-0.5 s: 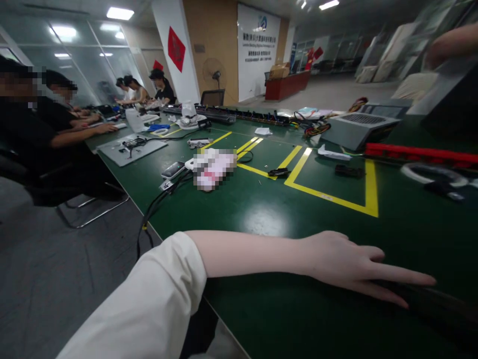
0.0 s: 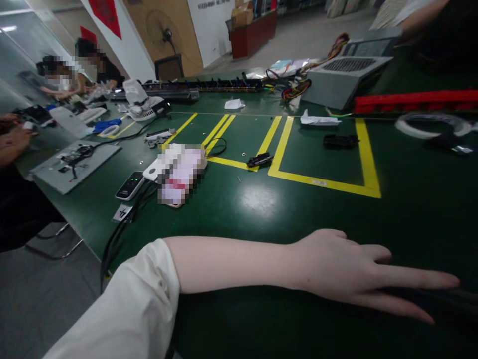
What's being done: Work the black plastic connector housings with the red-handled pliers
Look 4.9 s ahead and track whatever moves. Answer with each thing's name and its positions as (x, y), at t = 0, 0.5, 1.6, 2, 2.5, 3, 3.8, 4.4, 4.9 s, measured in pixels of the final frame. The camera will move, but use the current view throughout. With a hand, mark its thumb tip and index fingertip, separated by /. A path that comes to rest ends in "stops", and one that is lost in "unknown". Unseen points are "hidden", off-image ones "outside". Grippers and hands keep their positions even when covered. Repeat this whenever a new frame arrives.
black plastic connector housing: (418, 298) (404, 295) (383, 302) (381, 295) (376, 290) (377, 289) (378, 287) (391, 303) (385, 303)
left hand: (417, 318)/(440, 272) (420, 317)/(443, 272) (416, 338)/(416, 311) (415, 332)/(408, 304) (412, 323)/(400, 297) (410, 324)/(392, 294) (407, 321)/(401, 293) (441, 339)/(456, 318) (420, 330)/(425, 309)

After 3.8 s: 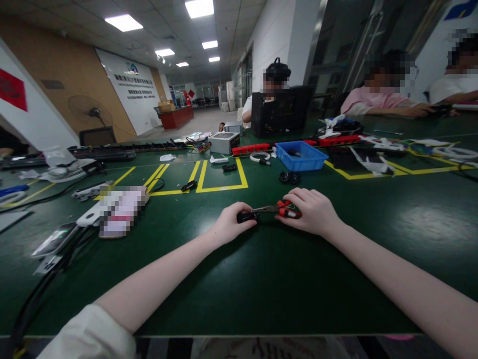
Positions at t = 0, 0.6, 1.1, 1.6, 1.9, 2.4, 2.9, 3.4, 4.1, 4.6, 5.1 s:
red-handled needle-nose pliers: (280, 209) (279, 212) (278, 213) (277, 212) (280, 204) (283, 199) (284, 205) (278, 210) (272, 212) (282, 210) (283, 213)
left hand: (255, 222)/(253, 214) (255, 215)/(258, 208) (255, 220)/(257, 214) (251, 228)/(254, 217) (248, 226)/(248, 221) (249, 222)/(251, 213) (292, 210)/(296, 210) (290, 216)/(283, 202) (285, 213)/(280, 202) (292, 218)/(289, 209) (295, 222)/(292, 209)
right hand: (279, 215)/(284, 202) (281, 213)/(281, 203) (288, 212)/(287, 205) (289, 217)/(282, 202) (287, 202)/(292, 203) (292, 196)/(291, 201) (302, 200)/(295, 215) (296, 209)/(295, 225) (290, 202)/(268, 217) (295, 208)/(272, 231) (300, 216)/(264, 230)

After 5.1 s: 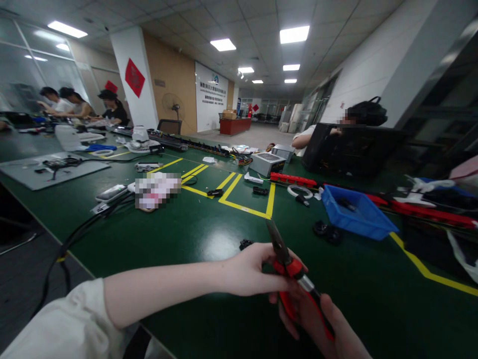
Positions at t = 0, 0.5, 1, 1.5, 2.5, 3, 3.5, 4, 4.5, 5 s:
red-handled needle-nose pliers: (294, 271) (298, 264) (301, 260) (302, 260) (299, 265) (295, 266) (292, 263) (293, 264) stops
black plastic connector housing: (246, 244) (250, 252) (254, 252) (257, 248) (250, 252) stops
left hand: (303, 291)/(307, 272) (253, 267)/(268, 239) (255, 262)/(260, 256) (249, 247)/(261, 253) (259, 264)/(261, 254) (257, 260)/(263, 254) (258, 263)/(266, 249) (258, 262)/(264, 250) (259, 262)/(264, 249) (259, 265)/(267, 244)
right hand: (315, 287)/(266, 276) (311, 283)/(312, 251) (308, 273)/(314, 249) (309, 273)/(317, 250) (306, 279)/(308, 256) (303, 280)/(304, 257) (299, 281)/(301, 247) (299, 281)/(304, 255) (306, 274)/(308, 254) (310, 273)/(309, 253)

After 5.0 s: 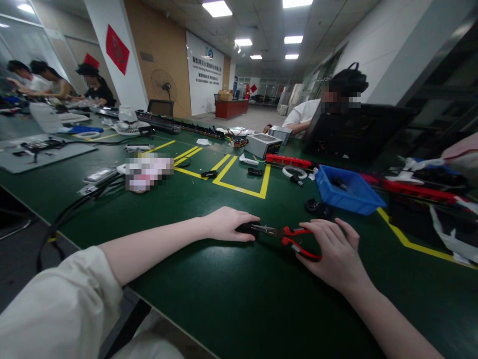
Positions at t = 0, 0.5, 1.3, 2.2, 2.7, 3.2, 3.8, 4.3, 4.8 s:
left hand: (253, 239)/(261, 220) (254, 240)/(252, 226) (255, 238)/(251, 226) (254, 242)/(253, 228) (254, 242)/(253, 228) (253, 242)/(254, 227) (253, 242)/(255, 226) (253, 241)/(256, 226) (254, 242)/(253, 230)

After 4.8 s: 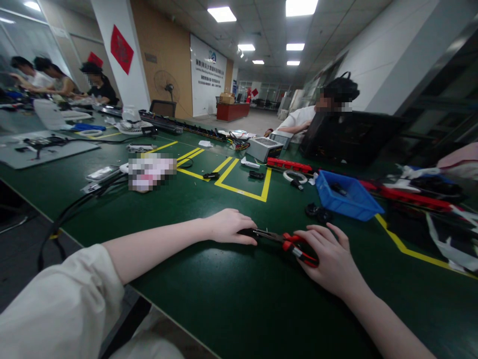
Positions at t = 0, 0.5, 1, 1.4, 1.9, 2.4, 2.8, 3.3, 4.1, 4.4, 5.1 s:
red-handled needle-nose pliers: (288, 241) (288, 240) (283, 244) (283, 246) (291, 253) (290, 255) (288, 249) (271, 218) (275, 208) stops
black plastic connector housing: (247, 233) (247, 234) (248, 236) (248, 236) (255, 246) (254, 247) (253, 243) (246, 220) (253, 212) stops
left hand: (255, 245)/(254, 232) (256, 246)/(255, 234) (255, 249)/(257, 232) (255, 250)/(258, 233) (265, 264)/(267, 246) (264, 265)/(267, 244) (262, 259)/(266, 240) (256, 229)/(255, 220) (262, 220)/(261, 216) (262, 219)/(260, 216) (261, 221)/(257, 209)
right hand: (299, 252)/(294, 234) (304, 250)/(297, 229) (288, 255)/(288, 227) (281, 257)/(279, 228) (284, 254)/(285, 245) (284, 257)/(287, 249) (288, 250)/(289, 249) (277, 217)/(272, 215) (267, 206)/(273, 208) (278, 197)/(278, 209) (276, 199)/(275, 209)

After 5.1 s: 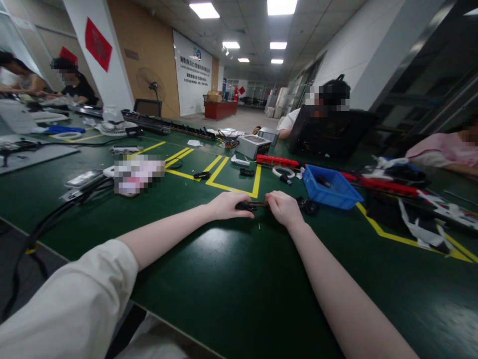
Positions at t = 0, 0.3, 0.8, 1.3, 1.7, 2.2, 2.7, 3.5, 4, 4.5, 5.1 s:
left hand: (253, 216)/(249, 205) (253, 215)/(251, 204) (254, 213)/(244, 209) (254, 212)/(243, 209) (253, 212)/(244, 209) (253, 212)/(244, 209) (253, 211)/(244, 209) (254, 215)/(245, 210) (250, 216)/(246, 208) (252, 220)/(246, 209) (252, 217)/(260, 203)

